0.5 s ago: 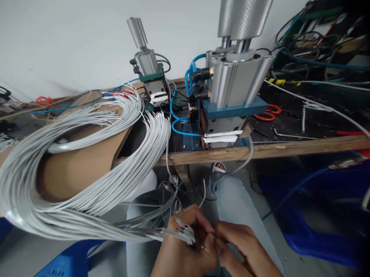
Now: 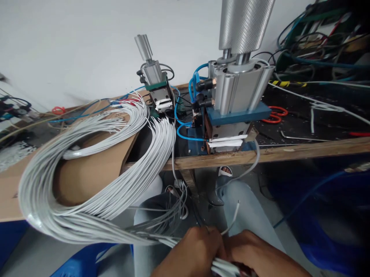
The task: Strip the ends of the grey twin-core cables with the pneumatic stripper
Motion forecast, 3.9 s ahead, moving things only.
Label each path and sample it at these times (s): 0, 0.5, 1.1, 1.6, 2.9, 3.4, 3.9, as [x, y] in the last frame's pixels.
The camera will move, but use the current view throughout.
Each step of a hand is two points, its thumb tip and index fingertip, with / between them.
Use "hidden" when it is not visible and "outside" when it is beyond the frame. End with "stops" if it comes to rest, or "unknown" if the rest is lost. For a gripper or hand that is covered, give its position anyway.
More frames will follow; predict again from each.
bunch of grey twin-core cables: [223, 267] [197, 233] [198, 226] [197, 194] [162, 173] hidden hidden
grey twin-core cable: hidden [221, 221] [218, 221] [229, 221] [223, 176] stops
left hand: [220, 253]/[222, 267] [219, 232]/[212, 237] [217, 215]/[215, 226] [222, 192]/[220, 203] [189, 158]/[190, 176] unknown

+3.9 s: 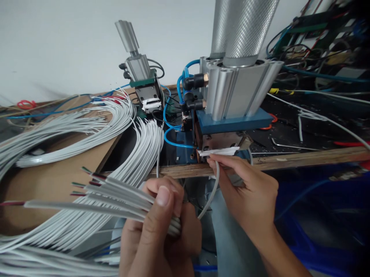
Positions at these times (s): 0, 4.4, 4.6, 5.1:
bunch of grey twin-core cables: hidden [184, 258] [173, 260] [179, 256]
grey twin-core cable: hidden [212, 269] [207, 258] [209, 255]
right hand: [215, 165]/[210, 158] [215, 267]/outside [206, 254]/outside [210, 254]/outside

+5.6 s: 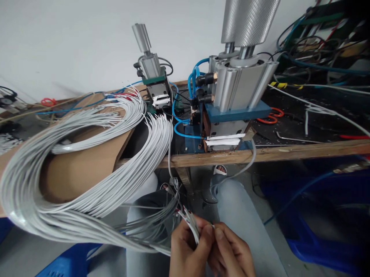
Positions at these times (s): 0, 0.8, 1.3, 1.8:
bunch of grey twin-core cables: [190, 224] [186, 215] [152, 173] [147, 166]
grey twin-core cable: [213, 227] [216, 234] [221, 177] [217, 169]
left hand: [213, 224]/[208, 235] [214, 208]/[209, 222] [196, 159]/[185, 164] [182, 152]/[186, 160]
right hand: [215, 225]/[208, 248] [221, 229]/[212, 217] [225, 168]/[218, 159] [223, 158]/[218, 147]

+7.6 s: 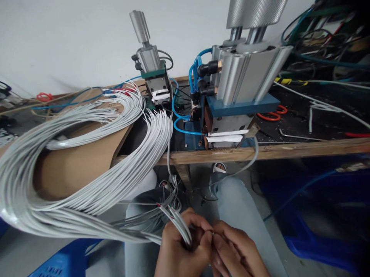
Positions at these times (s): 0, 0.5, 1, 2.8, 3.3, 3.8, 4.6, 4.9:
bunch of grey twin-core cables: [179, 224] [184, 222] [181, 218] hidden [187, 227] [189, 224] [195, 226] [197, 225]
grey twin-core cable: [212, 233] [217, 239] [215, 235] hidden [212, 226] [215, 223] [218, 223] [219, 219]
left hand: [210, 233]/[212, 235] [212, 241]/[217, 242] [207, 237]/[213, 236] unknown

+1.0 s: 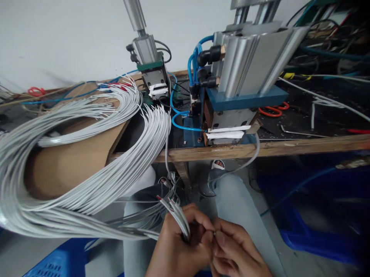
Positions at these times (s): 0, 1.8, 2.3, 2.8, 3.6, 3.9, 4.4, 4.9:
bunch of grey twin-core cables: [179, 217] hidden [185, 225] [187, 222] [193, 225] [196, 224] [196, 226] [197, 222]
grey twin-core cable: [214, 234] hidden [211, 224] [213, 221] [217, 221] stops

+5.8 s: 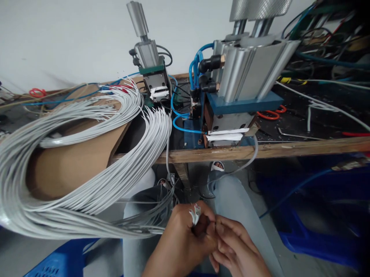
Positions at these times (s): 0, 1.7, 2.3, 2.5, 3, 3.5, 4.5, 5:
bunch of grey twin-core cables: [195, 216] [181, 173] [160, 141] hidden hidden hidden [158, 153] [191, 189]
grey twin-core cable: [216, 224] hidden [225, 168] [223, 167] [221, 164] [221, 161] [228, 168] [223, 205]
left hand: [209, 226]/[215, 231] [205, 169]/[204, 173] [188, 130]/[200, 134] [204, 116]/[202, 137] [203, 123]/[197, 138] [194, 142]/[206, 138] [200, 140]/[200, 152] [223, 192]/[225, 192]

